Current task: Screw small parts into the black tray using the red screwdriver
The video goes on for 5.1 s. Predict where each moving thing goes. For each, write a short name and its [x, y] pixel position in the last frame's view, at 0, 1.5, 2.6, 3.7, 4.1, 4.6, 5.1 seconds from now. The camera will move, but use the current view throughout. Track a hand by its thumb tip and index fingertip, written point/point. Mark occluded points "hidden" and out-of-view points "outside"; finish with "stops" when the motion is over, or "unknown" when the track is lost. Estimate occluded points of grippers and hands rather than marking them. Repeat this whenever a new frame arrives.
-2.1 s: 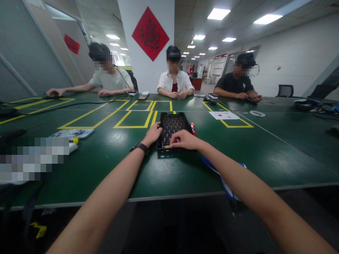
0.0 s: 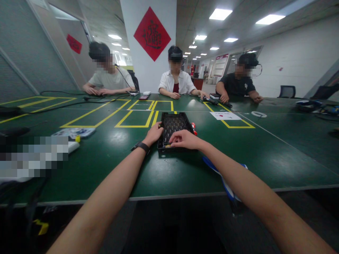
red and black screwdriver: [194, 128] [194, 128] [194, 128] [194, 128] [194, 128] [194, 126] [206, 121]
right hand: [172, 146]/[170, 143] [171, 148]/[170, 146] [172, 146]/[172, 146] [172, 147]/[172, 146] [171, 142]/[173, 143] [193, 129]/[198, 134] [205, 114]/[201, 121]

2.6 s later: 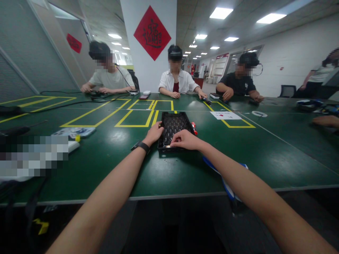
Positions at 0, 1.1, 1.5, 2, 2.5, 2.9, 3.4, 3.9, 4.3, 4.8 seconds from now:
red and black screwdriver: [194, 128] [194, 128] [194, 128] [194, 125] [206, 120] [192, 122] [196, 121] stops
left hand: [162, 128]/[163, 121] [162, 128]/[163, 121] [162, 128]/[162, 121] [162, 128]/[164, 122] [162, 128]/[164, 122] [162, 127]/[164, 123] [167, 129]/[169, 126] [169, 127]/[170, 128] [169, 129]/[170, 129] [171, 130]/[170, 129]
right hand: [172, 146]/[172, 146] [172, 146]/[172, 145] [171, 141]/[173, 142] [193, 129]/[198, 133] [206, 113]/[201, 120] [183, 123]/[184, 123] [189, 120]/[187, 123] stops

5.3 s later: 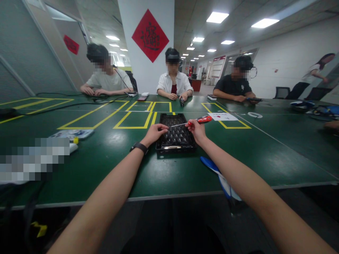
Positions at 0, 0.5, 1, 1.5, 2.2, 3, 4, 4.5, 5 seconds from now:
red and black screwdriver: [196, 121] [195, 122] [195, 121] [189, 112] [186, 109] [188, 109] [190, 111] [190, 112] [187, 113]
left hand: [168, 131]/[168, 129] [168, 130]/[169, 129] [168, 130]/[169, 129] [165, 127]/[169, 128] [167, 129]/[169, 127] [162, 123]/[165, 120] [166, 126]/[167, 128] [167, 126]/[167, 128] [162, 121]/[167, 128]
right hand: [190, 120]/[189, 123] [189, 121]/[187, 124] [189, 120]/[187, 123] [178, 115]/[176, 119] [178, 111]/[176, 119] [181, 110]/[178, 117] [184, 111]/[180, 117] [184, 112]/[179, 118] [181, 114]/[178, 123]

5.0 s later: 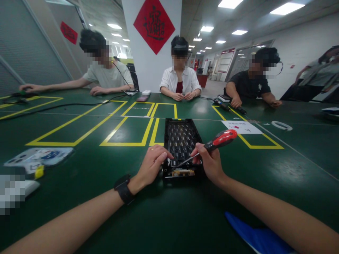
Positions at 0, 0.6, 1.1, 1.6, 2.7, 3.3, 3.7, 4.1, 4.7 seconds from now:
red and black screwdriver: [210, 146] [205, 148] [216, 142] [213, 141] [216, 161] [211, 156] [213, 156] [212, 156] [210, 153]
left hand: [166, 152]/[173, 160] [167, 155]/[174, 170] [168, 150]/[170, 143] [163, 163]/[168, 151] [188, 190]/[181, 182] [186, 188]/[182, 180] [187, 191]/[183, 182] [186, 187]/[184, 181] [186, 189]/[183, 179]
right hand: [197, 144]/[192, 156] [193, 147]/[189, 158] [201, 138]/[194, 146] [198, 141]/[197, 144] [202, 171]/[198, 163] [205, 170]/[199, 158] [205, 170]/[197, 160] [205, 169]/[196, 158] [203, 171]/[194, 159]

